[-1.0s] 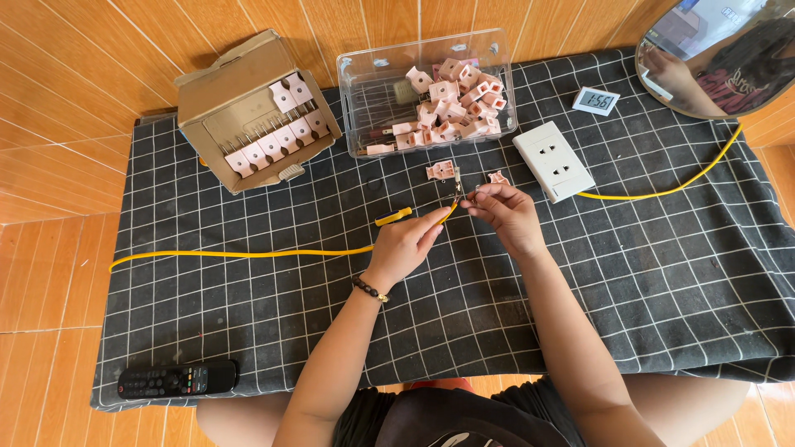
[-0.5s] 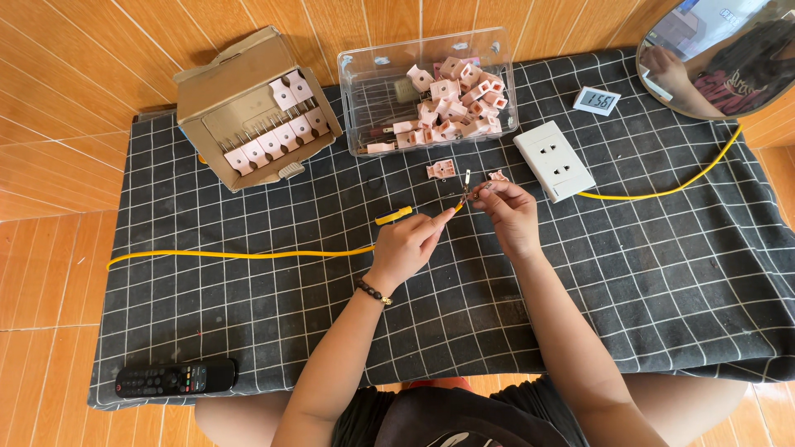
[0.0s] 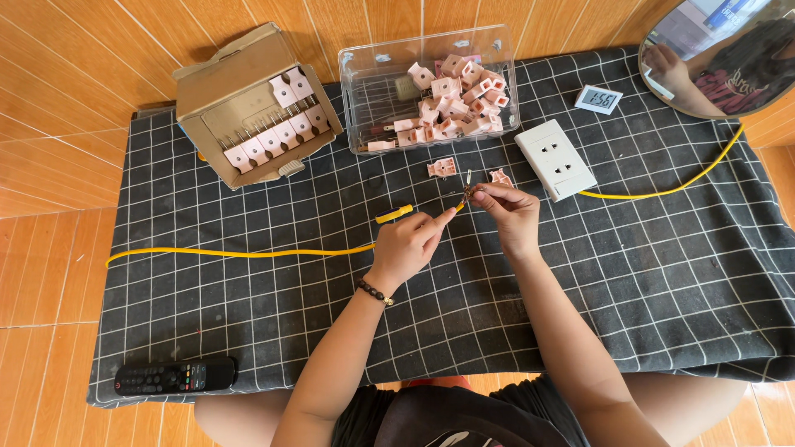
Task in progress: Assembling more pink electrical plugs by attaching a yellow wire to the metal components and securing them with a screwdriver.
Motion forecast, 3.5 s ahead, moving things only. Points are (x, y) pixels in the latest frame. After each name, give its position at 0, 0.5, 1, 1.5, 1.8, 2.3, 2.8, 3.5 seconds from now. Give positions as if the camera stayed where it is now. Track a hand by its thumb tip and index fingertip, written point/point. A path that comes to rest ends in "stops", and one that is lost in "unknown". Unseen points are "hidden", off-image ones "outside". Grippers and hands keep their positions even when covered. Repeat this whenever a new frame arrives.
right hand: (473, 194)/(478, 187) (469, 196)/(474, 188) (470, 197)/(475, 190) (472, 197)/(476, 190) (471, 197)/(475, 192) (472, 195)/(474, 188) (471, 195)/(474, 190) (466, 201)/(467, 199)

